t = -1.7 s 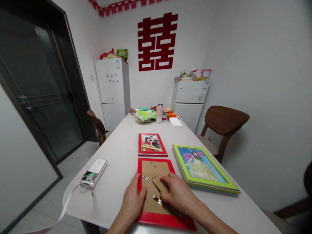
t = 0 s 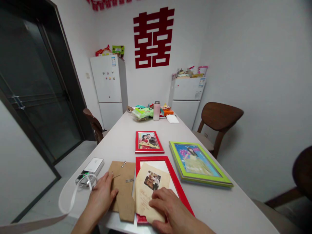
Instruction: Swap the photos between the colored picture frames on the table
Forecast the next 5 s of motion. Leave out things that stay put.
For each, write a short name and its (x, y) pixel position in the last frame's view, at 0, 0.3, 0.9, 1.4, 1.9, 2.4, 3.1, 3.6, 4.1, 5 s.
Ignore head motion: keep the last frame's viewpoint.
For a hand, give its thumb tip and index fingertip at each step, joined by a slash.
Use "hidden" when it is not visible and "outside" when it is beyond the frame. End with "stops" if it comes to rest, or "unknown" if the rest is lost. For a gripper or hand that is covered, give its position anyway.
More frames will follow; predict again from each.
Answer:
large red picture frame: (158, 187) (158, 187) (158, 187) (159, 186) (158, 182) (156, 179) (151, 180) stops
cream printed paper insert: (151, 189) (152, 190) (156, 183) (158, 184) (158, 178) (133, 180) hidden hidden (186, 184) (156, 178)
purple wedding photo: (164, 171) (164, 171) hidden hidden hidden hidden (134, 179) (133, 178) (167, 183) hidden
left hand: (116, 188)/(114, 174) (138, 198)/(137, 180) (145, 195)/(141, 175) (159, 210)/(156, 191) (161, 207)/(152, 179) (136, 184)/(132, 164) (120, 181)/(116, 170) (127, 177)/(127, 174) (157, 188)/(159, 185) (147, 200)/(146, 181)
right hand: (156, 225)/(150, 210) (161, 208)/(160, 210) (170, 199)/(167, 203) (178, 189)/(176, 181) (175, 181)/(175, 164) (173, 177)/(172, 164) (162, 183)/(158, 175) (151, 180)/(145, 174) (163, 165)/(150, 168) (163, 163)/(159, 159)

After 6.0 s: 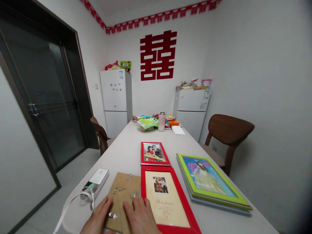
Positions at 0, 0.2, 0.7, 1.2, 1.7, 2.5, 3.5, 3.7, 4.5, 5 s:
large red picture frame: (164, 198) (164, 198) (164, 198) (164, 198) (171, 198) (172, 195) (168, 192) (169, 193) (165, 196) (164, 196)
brown backing board with stand: (122, 198) (120, 199) (125, 192) (165, 197) (167, 198) (170, 197) (164, 196) stops
left hand: (106, 233)/(111, 202) (109, 227)/(111, 203) (124, 228)/(126, 192) (164, 231)/(159, 199) (162, 227)/(160, 199) (165, 229)/(150, 185) outside/(161, 216) outside/(161, 225) stops
right hand: (124, 229)/(124, 204) (128, 227)/(126, 196) (146, 219)/(138, 198) (187, 216)/(180, 201) (187, 225)/(180, 209) (196, 219)/(189, 210) (181, 205)/(174, 198) (177, 193)/(172, 191) (170, 223)/(162, 220) (169, 214)/(159, 205)

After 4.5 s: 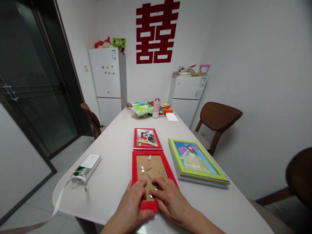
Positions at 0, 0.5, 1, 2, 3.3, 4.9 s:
large red picture frame: (153, 178) (152, 179) (152, 178) (153, 178) (210, 157) (197, 156)
purple wedding photo: hidden hidden hidden hidden (211, 157) (197, 154)
small red frame with couple photo: (147, 138) (147, 138) (147, 138) (147, 138) (147, 138) (148, 144)
left hand: (151, 217)/(148, 201) (151, 217)/(148, 202) (150, 216)/(147, 204) (149, 216)/(148, 201) (200, 172)/(185, 155) (153, 164)/(149, 153)
right hand: (157, 199)/(150, 197) (157, 191)/(148, 184) (143, 178)/(139, 177) (150, 153)/(150, 155) (216, 154)/(211, 149) (191, 165)/(187, 160)

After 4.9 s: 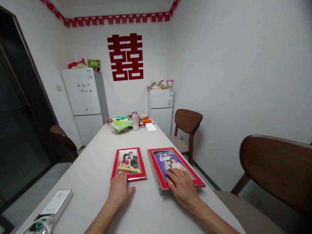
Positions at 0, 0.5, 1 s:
small red frame with couple photo: (129, 162) (129, 198) (119, 201)
right hand: (168, 178)/(165, 172) (147, 209)/(143, 195) (145, 202)/(141, 184)

